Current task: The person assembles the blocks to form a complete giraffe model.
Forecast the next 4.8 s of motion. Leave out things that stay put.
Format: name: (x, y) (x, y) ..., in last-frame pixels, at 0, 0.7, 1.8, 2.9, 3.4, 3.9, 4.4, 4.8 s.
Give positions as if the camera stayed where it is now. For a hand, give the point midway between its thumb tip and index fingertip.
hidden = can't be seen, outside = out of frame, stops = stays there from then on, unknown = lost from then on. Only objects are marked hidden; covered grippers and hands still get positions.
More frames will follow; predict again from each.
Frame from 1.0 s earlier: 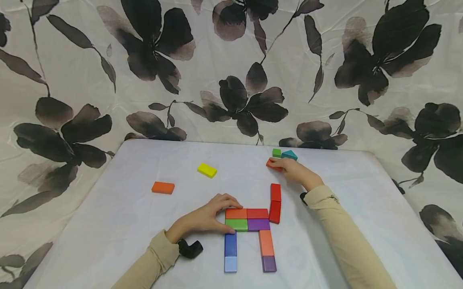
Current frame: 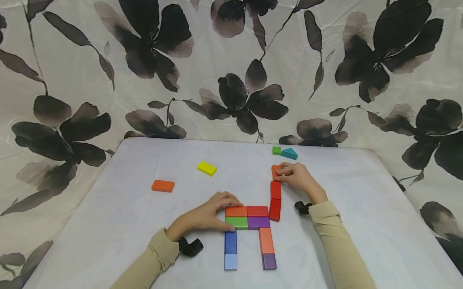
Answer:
yellow rectangular block: (207, 168) (207, 168) (207, 168) (204, 169) (220, 163) (262, 156) (271, 160) (272, 161)
right hand: (269, 174) (269, 173) (270, 169) (202, 173) (216, 164) (256, 157) (267, 161) (268, 162)

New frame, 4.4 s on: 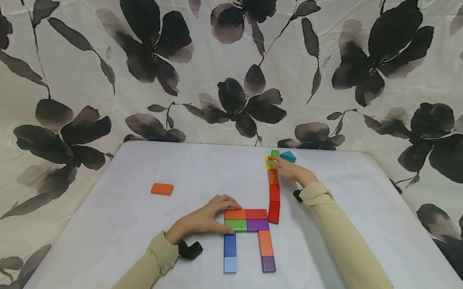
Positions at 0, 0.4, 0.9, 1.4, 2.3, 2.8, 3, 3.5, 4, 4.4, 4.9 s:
right hand: (266, 164) (267, 165) (264, 166) (260, 167) (263, 164) (269, 156) (267, 157) (265, 159) (264, 159) (264, 161) (279, 152)

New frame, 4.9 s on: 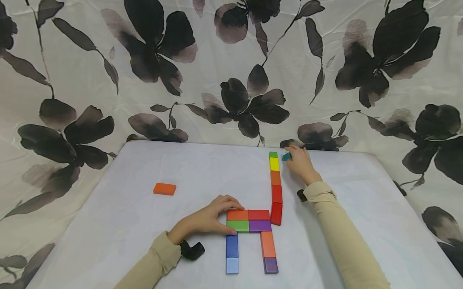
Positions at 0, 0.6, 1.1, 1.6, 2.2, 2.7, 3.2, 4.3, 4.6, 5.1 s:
orange rectangular block: (164, 189) (164, 189) (164, 189) (164, 189) (164, 189) (164, 189) (162, 188) (185, 225) (195, 228) (202, 228)
right hand: (282, 153) (281, 155) (282, 155) (281, 155) (273, 150) (254, 217) unknown

